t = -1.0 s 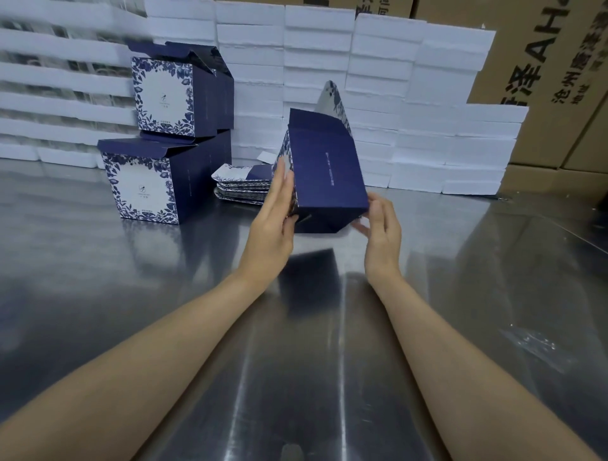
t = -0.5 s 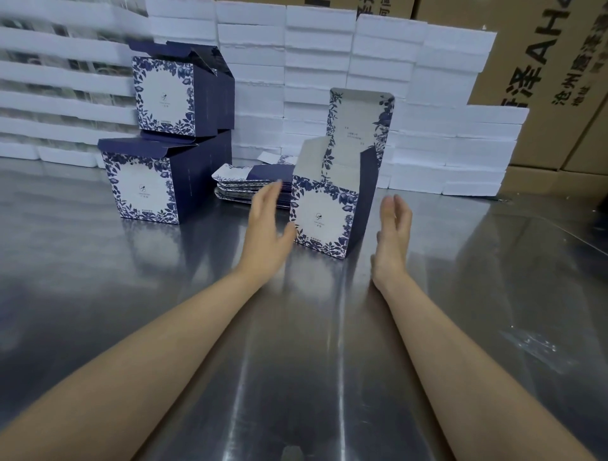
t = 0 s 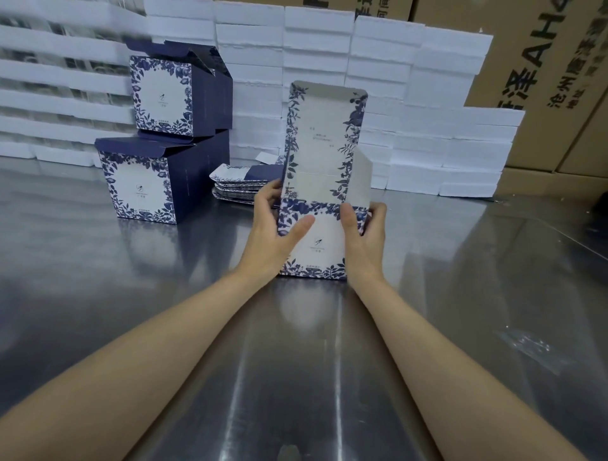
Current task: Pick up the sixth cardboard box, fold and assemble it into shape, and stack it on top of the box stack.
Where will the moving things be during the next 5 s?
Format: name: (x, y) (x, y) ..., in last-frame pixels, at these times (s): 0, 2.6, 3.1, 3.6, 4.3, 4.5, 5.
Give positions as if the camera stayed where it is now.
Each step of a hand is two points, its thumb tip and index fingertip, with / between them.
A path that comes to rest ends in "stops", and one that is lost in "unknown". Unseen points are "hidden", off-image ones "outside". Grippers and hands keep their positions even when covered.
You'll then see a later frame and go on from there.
navy floral cardboard box: (318, 226) (333, 208) (373, 231) (346, 214) (342, 214) (346, 207) (320, 199)
right hand: (342, 204)/(353, 201) (334, 220)/(330, 219) unknown

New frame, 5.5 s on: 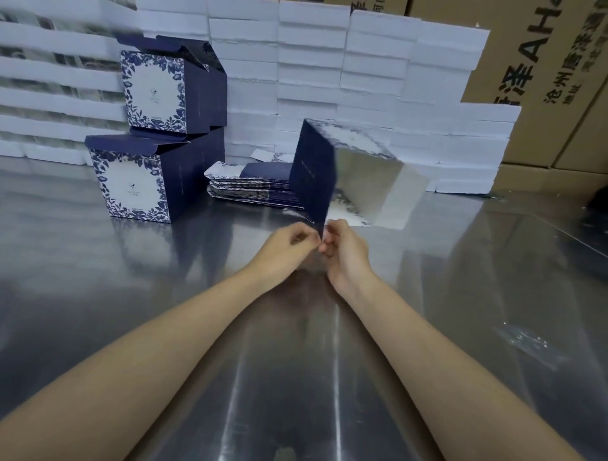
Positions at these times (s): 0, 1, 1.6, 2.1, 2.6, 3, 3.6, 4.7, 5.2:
navy floral cardboard box: (342, 176) (321, 175) (305, 178) (302, 157) (323, 211) (307, 209) (299, 218) (304, 230) (308, 234)
left hand: (321, 237)/(321, 246) (305, 220)/(297, 241) (297, 216)/(290, 235) (219, 164)/(255, 199) (272, 208)/(245, 195) (257, 206)/(254, 201) (259, 192)/(254, 175) (285, 202)/(281, 201) (288, 201)/(287, 198)
right hand: (328, 227)/(324, 229) (323, 222)/(311, 237) (331, 212)/(326, 231) (374, 227)/(383, 204) (383, 217)/(375, 207) (349, 212)/(352, 199) (324, 215)/(354, 181) (316, 206)/(347, 170) (328, 205)/(338, 208)

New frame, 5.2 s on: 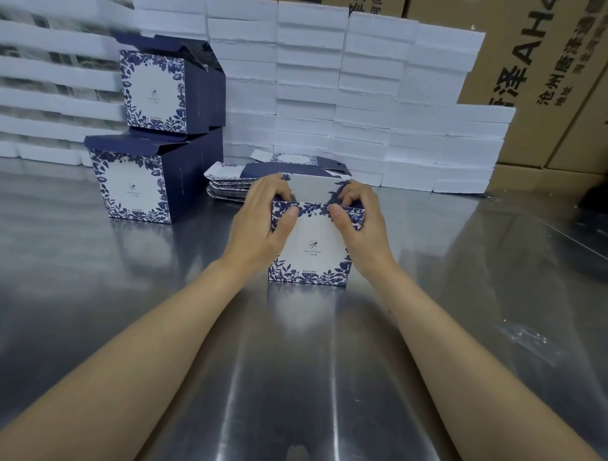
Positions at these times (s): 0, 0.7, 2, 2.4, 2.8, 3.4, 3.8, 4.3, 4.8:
left hand: (292, 202)/(290, 199) (285, 185)/(284, 178) (275, 192)/(277, 161) (274, 190)/(279, 156) (271, 174)/(291, 174) (298, 182)/(296, 178) (290, 175)/(293, 174) (305, 175)/(310, 178) (299, 176)/(301, 167)
right hand: (332, 205)/(341, 208) (352, 189)/(327, 193) (346, 189)/(344, 177) (346, 190)/(349, 167) (347, 188)/(338, 184) (341, 182)/(334, 184) (331, 181)/(330, 182) (325, 181)/(321, 180) (336, 181)/(335, 175)

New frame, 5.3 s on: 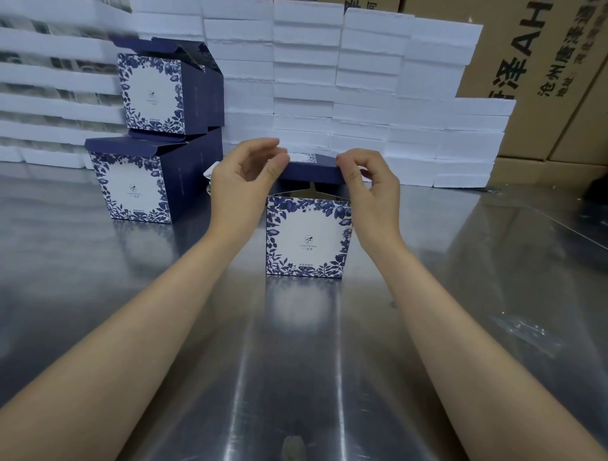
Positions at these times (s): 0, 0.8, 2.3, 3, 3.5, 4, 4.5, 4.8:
navy floral cardboard box: (308, 224) (306, 222) (305, 219) (305, 222) (305, 220) (305, 194) (306, 184) (298, 203)
left hand: (283, 155)/(280, 146) (283, 192)/(295, 172) (291, 196)/(296, 189) (307, 197)/(305, 198) (288, 197)/(286, 197) (275, 202)/(274, 186) (271, 176)/(264, 158) (282, 179)/(288, 176)
right hand: (344, 160)/(337, 165) (334, 192)/(323, 184) (332, 201)/(328, 198) (316, 199)/(312, 199) (334, 200)/(331, 200) (340, 206)/(361, 179) (350, 205)/(351, 175) (338, 201)/(329, 185)

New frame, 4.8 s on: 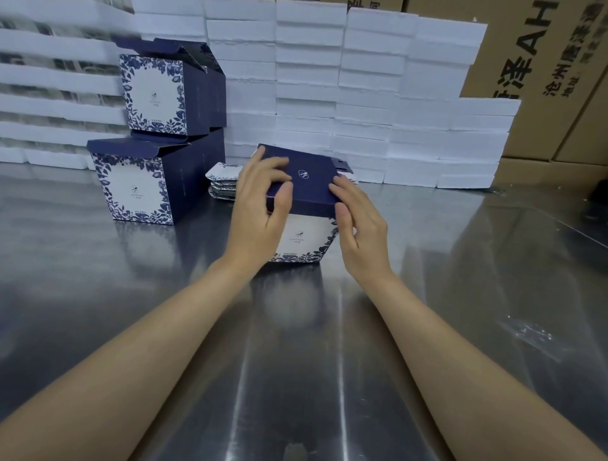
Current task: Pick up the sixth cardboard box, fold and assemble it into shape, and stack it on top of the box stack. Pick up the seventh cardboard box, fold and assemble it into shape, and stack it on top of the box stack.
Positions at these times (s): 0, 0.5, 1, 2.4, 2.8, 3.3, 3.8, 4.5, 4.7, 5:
navy floral cardboard box: (300, 205) (290, 219) (290, 218) (105, 76) (120, 108) (119, 104) stops
navy floral cardboard box: (261, 161) (261, 161) (261, 161) (261, 161) (261, 161) (261, 161) (261, 161) (265, 154) (286, 128) (330, 164)
left hand: (284, 181)/(290, 177) (281, 167)/(281, 184) (294, 166)/(294, 176) (163, 86)/(68, 19) (156, 122)/(102, 89) (260, 199)/(261, 179) (287, 211)/(272, 189) (279, 197)/(271, 188) (260, 187)/(249, 177) (240, 191)/(228, 183)
right hand: (341, 203)/(331, 186) (324, 188)/(314, 186) (299, 216)/(326, 179) (301, 226)/(287, 213) (302, 228)/(286, 216) (310, 229)/(296, 219) (315, 208)/(322, 182) (320, 192)/(314, 170) (346, 199)/(347, 182) (361, 224)/(379, 192)

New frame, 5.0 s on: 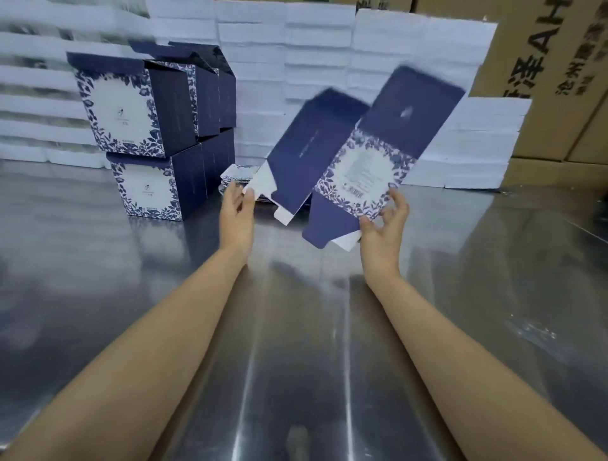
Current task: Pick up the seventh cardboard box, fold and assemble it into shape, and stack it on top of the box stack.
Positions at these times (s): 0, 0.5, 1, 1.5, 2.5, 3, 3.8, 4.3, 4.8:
navy floral cardboard box: (334, 163) (314, 199) (318, 206) (301, 234) (303, 231) (307, 223) (314, 208) (303, 197) (316, 184)
left hand: (249, 190)/(238, 181) (262, 203)/(273, 197) (290, 217)/(306, 216) (252, 190)/(293, 207) (267, 177)/(306, 193) unknown
right hand: (366, 222)/(384, 191) (373, 222)/(366, 194) (353, 189)/(357, 174) (306, 238)/(303, 223) (339, 212)/(342, 197) (373, 204)/(363, 201) (351, 196)/(330, 199) (323, 223)/(335, 196) (356, 204)/(346, 222)

